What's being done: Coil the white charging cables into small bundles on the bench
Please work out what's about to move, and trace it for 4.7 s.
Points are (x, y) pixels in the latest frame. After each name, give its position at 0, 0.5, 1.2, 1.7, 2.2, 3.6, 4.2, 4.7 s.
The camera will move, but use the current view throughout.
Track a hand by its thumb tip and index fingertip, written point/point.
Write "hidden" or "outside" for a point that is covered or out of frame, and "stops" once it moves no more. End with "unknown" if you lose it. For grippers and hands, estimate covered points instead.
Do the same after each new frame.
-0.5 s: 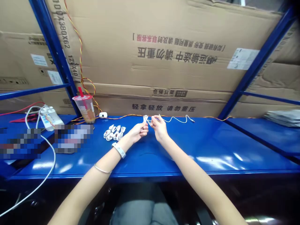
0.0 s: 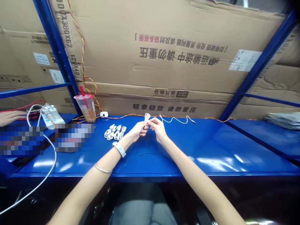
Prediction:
white charging cable: (147, 119) (152, 121) (148, 120) (149, 124) (147, 120) (150, 124) (154, 130) (146, 117)
left hand: (149, 121)/(148, 126) (152, 123)/(147, 129) (149, 122)/(146, 127) (147, 126)/(146, 127) (147, 122)/(145, 126) (149, 126)/(150, 124) (150, 129)/(153, 127) (147, 119)/(148, 119)
right hand: (148, 122)/(149, 124) (152, 120)/(149, 113) (150, 123)/(148, 126) (150, 128)/(150, 131) (151, 121)/(150, 120) (150, 123)/(152, 121) unknown

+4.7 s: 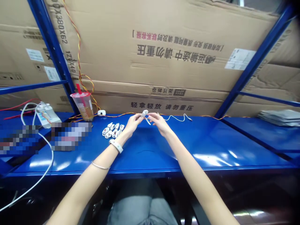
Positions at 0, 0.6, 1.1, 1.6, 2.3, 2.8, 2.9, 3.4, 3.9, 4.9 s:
white charging cable: (144, 114) (149, 118) (140, 116) (129, 125) hidden hidden hidden hidden (127, 126) (127, 126)
white charging cable: (169, 117) (169, 117) (169, 117) (167, 119) (160, 121) (149, 123) (148, 122) (146, 121) (148, 126) (145, 122)
left hand: (145, 117)/(146, 117) (150, 121)/(149, 126) (140, 118)/(140, 123) (130, 125)/(128, 123) (141, 119)/(142, 124) (138, 114)/(139, 116) (137, 114)/(139, 115) (130, 110)/(133, 111) (153, 126)/(152, 117) (151, 123)/(148, 116)
right hand: (149, 116)/(148, 114) (149, 118)/(149, 119) (149, 118)/(149, 114) (149, 126)/(150, 127) (142, 130)/(141, 129) (151, 124)/(147, 119) (152, 123)/(149, 121) (151, 121)/(152, 123) (146, 119)/(146, 116) (150, 117)/(151, 117)

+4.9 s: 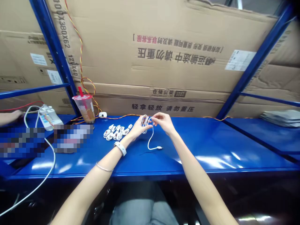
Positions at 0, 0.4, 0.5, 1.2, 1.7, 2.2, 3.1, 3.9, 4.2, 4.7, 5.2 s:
white charging cable: (146, 124) (137, 121) (131, 120) (132, 117) (130, 117) (142, 126) (143, 125) (141, 127) (141, 129) (142, 130) (145, 125)
left hand: (153, 125)/(149, 118) (140, 113)/(140, 115) (133, 111)/(133, 112) (131, 108)/(132, 107) (135, 112)/(135, 110) (151, 124)/(150, 124) (149, 130)/(146, 128) (150, 133)/(145, 134) (149, 134)/(146, 135) (149, 127)/(148, 132) (151, 124)/(150, 129)
right hand: (151, 118)/(152, 119) (144, 129)/(145, 126) (142, 138)/(143, 135) (131, 131)/(133, 128) (144, 123)/(145, 124) (146, 119)/(147, 118) (147, 123)/(143, 120) (146, 124)/(145, 125) (145, 126)/(144, 126) (148, 124)/(146, 126) (150, 115)/(142, 119)

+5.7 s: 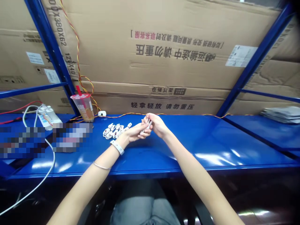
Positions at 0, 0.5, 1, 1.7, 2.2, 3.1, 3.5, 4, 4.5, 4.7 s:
white charging cable: (147, 126) (151, 124) (139, 117) (133, 115) (145, 120) (145, 118) (149, 121) (151, 120) (146, 117) (146, 116)
left hand: (150, 123)/(151, 129) (155, 128)/(150, 132) (143, 117)/(142, 119) (138, 114)/(136, 117) (149, 121)/(148, 126) (149, 118)/(147, 124) (150, 123)/(145, 128) (150, 125)/(145, 130) (147, 117)/(144, 121) (147, 116)/(144, 119)
right hand: (150, 114)/(148, 119) (153, 111)/(145, 115) (150, 118)/(148, 116) (147, 143)/(147, 145) (147, 121)/(147, 122) (148, 119)/(148, 122) (155, 114)/(150, 110) (149, 121)/(148, 121) stops

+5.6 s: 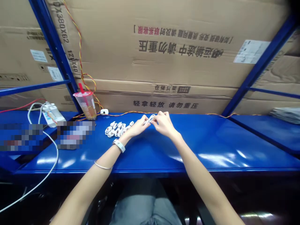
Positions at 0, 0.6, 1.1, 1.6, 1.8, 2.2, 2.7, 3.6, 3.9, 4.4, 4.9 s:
white charging cable: (150, 119) (152, 121) (154, 121) (152, 121) (152, 122) (156, 125) (156, 125) (148, 122) (150, 121) (147, 128) (146, 129)
left hand: (151, 123)/(149, 123) (154, 124)/(151, 124) (154, 124)/(153, 126) (151, 124)/(149, 124) (150, 124)/(150, 123) (151, 125)/(153, 121) (150, 124)/(153, 121) (147, 122)/(147, 124) (150, 123)/(150, 124) (149, 124)/(151, 127) (151, 126)/(149, 130)
right hand: (152, 121)/(153, 125) (151, 116)/(152, 117) (150, 121)/(152, 121) (150, 121)/(152, 120) (151, 121)/(154, 120) (153, 121)/(157, 120) (152, 116)/(155, 120) (148, 118)/(148, 120) (149, 117)/(149, 120) (149, 117)/(150, 121) (148, 119)/(149, 123)

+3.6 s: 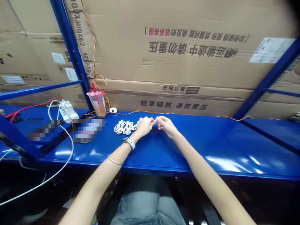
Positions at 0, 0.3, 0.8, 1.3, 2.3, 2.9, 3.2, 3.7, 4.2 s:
white charging cable: (155, 121) (157, 120) (154, 127) (153, 129) (143, 128) (138, 124) hidden hidden hidden
bunch of coiled white cables: (124, 128) (124, 128) (124, 128) (124, 128) (124, 128) (124, 128) (132, 121) (139, 118) (141, 117)
left hand: (154, 122)/(154, 123) (157, 122)/(157, 124) (157, 124)/(158, 126) (158, 126)/(156, 129) (137, 117)/(134, 117) (125, 123)/(123, 122) (131, 123)/(131, 119) (140, 123)/(139, 116) (141, 123)/(143, 117)
right hand: (156, 118)/(156, 120) (157, 116)/(156, 119) (157, 116)/(157, 121) (155, 119)/(156, 122) (150, 128)/(149, 123) (121, 138)/(126, 122) (130, 127)/(134, 118) (141, 123)/(143, 115) (142, 124)/(143, 116)

